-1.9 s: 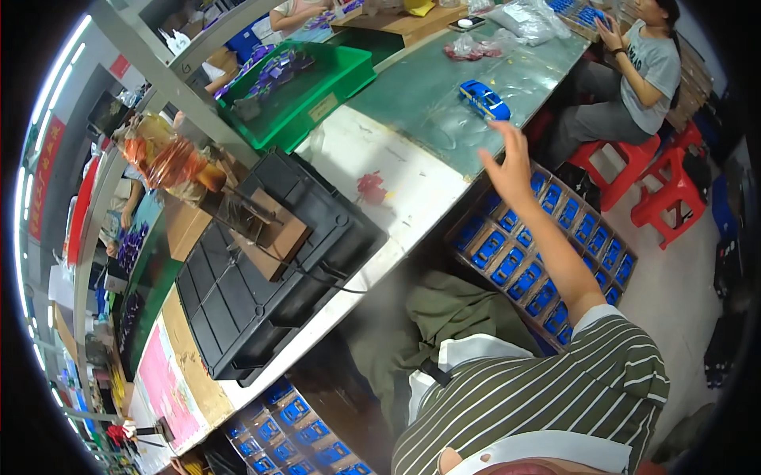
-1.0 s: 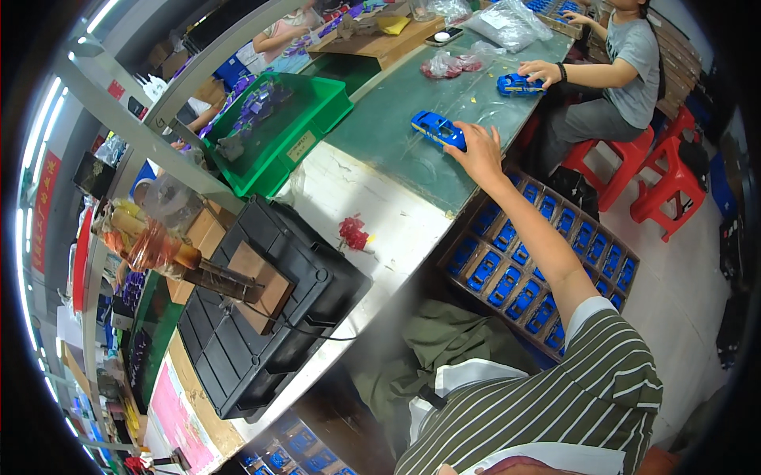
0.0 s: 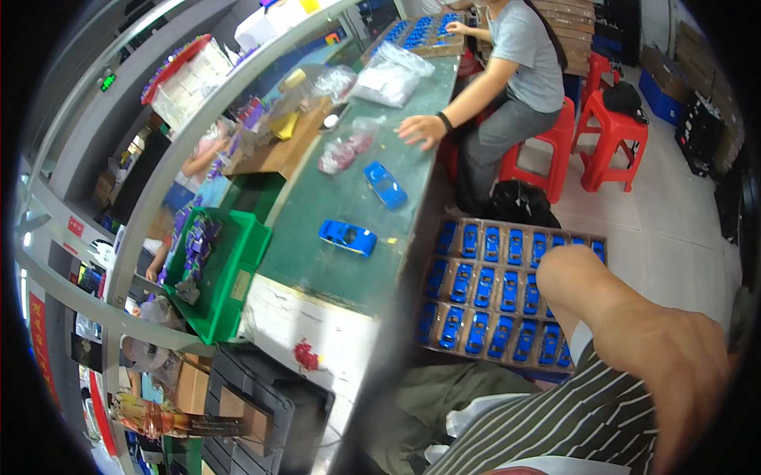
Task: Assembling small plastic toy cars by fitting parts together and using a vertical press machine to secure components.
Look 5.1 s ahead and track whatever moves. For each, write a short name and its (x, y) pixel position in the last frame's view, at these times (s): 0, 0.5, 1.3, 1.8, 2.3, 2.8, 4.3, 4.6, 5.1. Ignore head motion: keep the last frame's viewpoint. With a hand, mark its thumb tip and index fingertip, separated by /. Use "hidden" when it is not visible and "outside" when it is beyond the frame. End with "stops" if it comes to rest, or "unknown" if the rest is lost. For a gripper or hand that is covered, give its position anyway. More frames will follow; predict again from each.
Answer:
blue toy car shell: hidden hidden (375, 460) outside outside (347, 465) (344, 457) (344, 466) (363, 467)
left hand: (384, 437)/(376, 423) (375, 439)/(371, 425) outside/(350, 458) outside/(313, 470) outside outside/(309, 453) outside/(318, 443) (321, 469)/(331, 444) (343, 453)/(354, 439)

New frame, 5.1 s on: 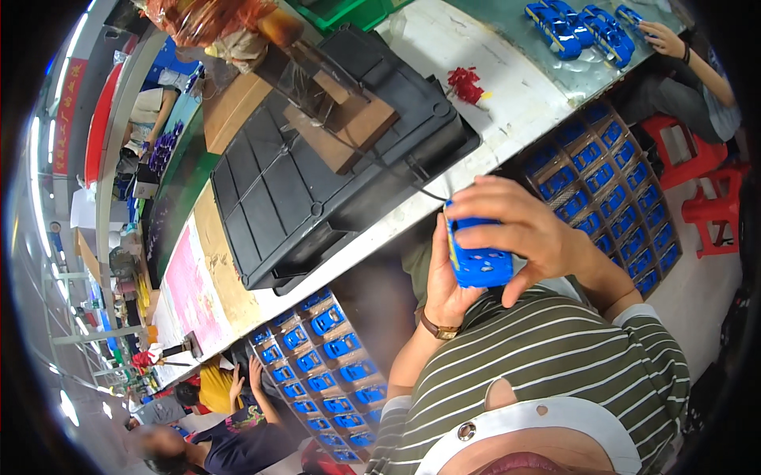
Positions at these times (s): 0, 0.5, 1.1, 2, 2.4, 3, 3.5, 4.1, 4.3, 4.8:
blue toy car shell: (478, 247) (511, 235) (475, 242) (465, 231) (480, 227) (473, 238) (520, 263) stops
small red plastic taillight: hidden hidden hidden (496, 86) (492, 209) (506, 178) (500, 217) (502, 228) stops
left hand: (432, 218)/(468, 204) (518, 256)/(477, 190) (510, 251)/(482, 215) (494, 228)/(459, 199) (507, 228)/(472, 196) (435, 240)/(496, 222) (502, 233)/(501, 227) (503, 233)/(501, 232) stops
right hand: (505, 314)/(465, 237) (530, 284)/(485, 223) (482, 61)/(473, 54) (506, 88)/(500, 82) (497, 208)/(498, 201) (516, 177)/(505, 168) (508, 218)/(506, 209) (510, 229)/(507, 220) (511, 230)/(510, 222) (509, 236)/(506, 225)

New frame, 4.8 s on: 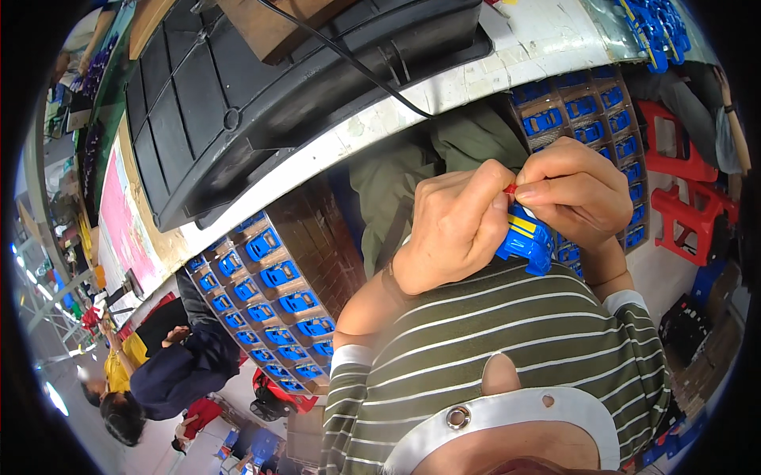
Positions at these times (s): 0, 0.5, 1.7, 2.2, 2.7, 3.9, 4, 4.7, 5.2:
blue toy car shell: (524, 240) (522, 237) (522, 222) (519, 216) (510, 223) (508, 225) (504, 225) (510, 220) (472, 208)
small red plastic taillight: (510, 189) (506, 180) (509, 166) (504, 165) (505, 150) (498, 147) (494, 149) (510, 183) (522, 212)
left hand: (503, 191)/(505, 189) (499, 188)/(503, 187) (502, 176)/(503, 170) (497, 175)/(495, 179) (481, 191)/(489, 148) (474, 191)/(481, 149) (469, 191)/(477, 160) (474, 163)/(481, 183) (406, 182)/(440, 167)
right hand: (519, 198)/(523, 186) (515, 190)/(525, 182) (514, 169)/(521, 157) (513, 170)/(509, 158) (516, 159)/(505, 155) (506, 158)/(497, 150) (499, 162)/(496, 151) (492, 181)/(500, 161) (523, 208)/(535, 197)

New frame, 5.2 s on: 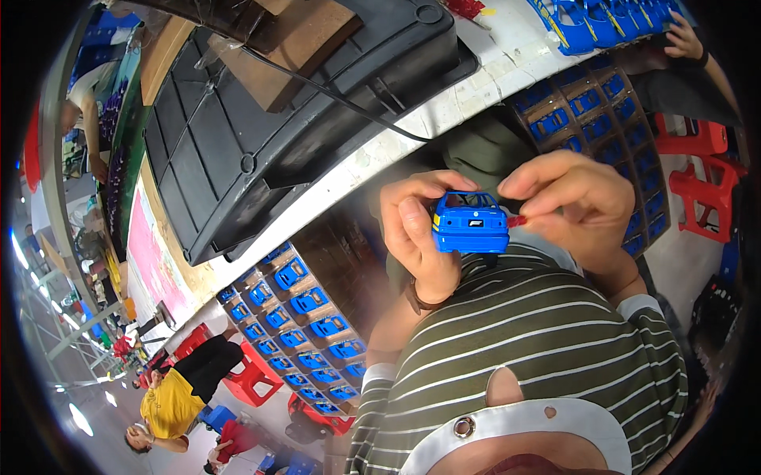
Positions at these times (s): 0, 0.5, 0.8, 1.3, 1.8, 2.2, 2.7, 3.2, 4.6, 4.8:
blue toy car shell: (470, 223) (470, 231) (471, 233) (466, 229) (484, 237) (479, 231) (430, 114) (412, 32) (388, 4) (387, 6)
small red plastic taillight: (516, 221) (500, 226) (498, 232) (490, 227) hidden hidden hidden hidden hidden hidden
left hand: (405, 207)/(437, 189) (404, 228)/(426, 202) (407, 228)/(429, 202) (399, 217)/(428, 196) (515, 243)/(500, 204) (482, 217)/(481, 191) (339, 56)/(353, 43) (300, 56)/(369, 33) (275, 49)/(338, 21) (273, 51)/(337, 21)
right hand: (517, 217)/(526, 205) (511, 227)/(518, 217) (511, 239)/(516, 231) (505, 244)/(502, 227) (489, 252)/(505, 206) (481, 248)/(498, 188) (445, 184)/(479, 72) (423, 95)/outside (387, 124)/outside (384, 129)/outside

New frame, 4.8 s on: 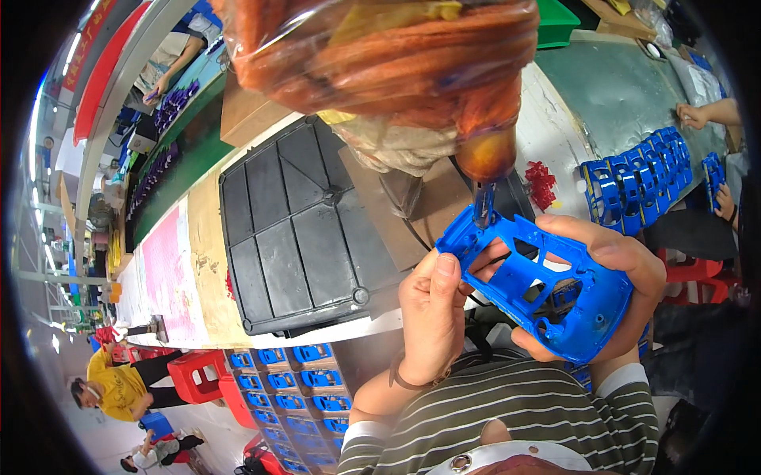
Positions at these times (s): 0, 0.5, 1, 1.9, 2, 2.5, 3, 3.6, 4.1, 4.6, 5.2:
blue toy car shell: (535, 281) (536, 283) (536, 287) (525, 297) (523, 299) (525, 299) (523, 282) (528, 295) (527, 276) (529, 280) (539, 344)
left hand: (444, 254)/(476, 223) (446, 252)/(479, 224) (443, 253)/(483, 230) (426, 252)/(475, 231) (427, 251)/(475, 231) (424, 250)/(472, 232) (431, 240)/(473, 224) (435, 253)/(475, 226) (440, 234)/(478, 220) (449, 238)/(485, 226) (520, 283)/(521, 274)
right hand: (503, 345)/(596, 250) (504, 349)/(596, 256) (502, 351)/(593, 255) (508, 358)/(551, 278) (507, 357)/(557, 274) (511, 353)/(565, 272) (504, 341)/(550, 257) (520, 342)/(574, 262) (507, 328)/(549, 250) (503, 332)/(573, 259) (531, 372)/(565, 358)

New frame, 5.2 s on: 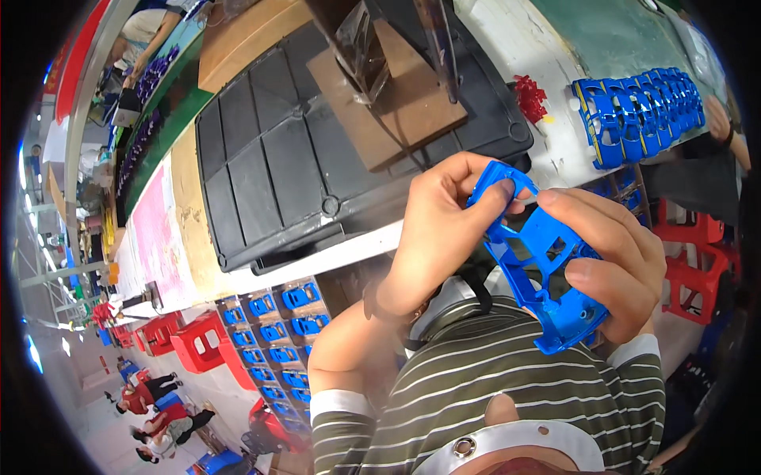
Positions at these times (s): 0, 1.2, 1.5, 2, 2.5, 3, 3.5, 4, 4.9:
blue toy car shell: (539, 253) (553, 298) (543, 301) (427, 319) (432, 288) (429, 277) (426, 297) (442, 301) (444, 229)
small red plastic taillight: hidden hidden hidden hidden hidden hidden (409, 268) (425, 275) hidden
small red plastic taillight: hidden hidden hidden hidden hidden hidden (226, 319) (276, 310) (350, 326)
left hand: (509, 185)/(511, 178) (493, 226)/(513, 207) (463, 224)/(497, 201) (381, 293)/(384, 271) (210, 260)/(202, 256) (190, 250)/(192, 243) (222, 324)/(219, 311) (271, 313)/(271, 304) (359, 321)/(346, 330)
right hand: (531, 288)/(575, 255) (543, 334)/(581, 330) (552, 328)/(579, 328) (508, 401)/(457, 270) (459, 293)/(436, 251) (463, 285)/(437, 241) (469, 309)/(434, 256) (494, 308)/(445, 261) (481, 265)/(475, 215)

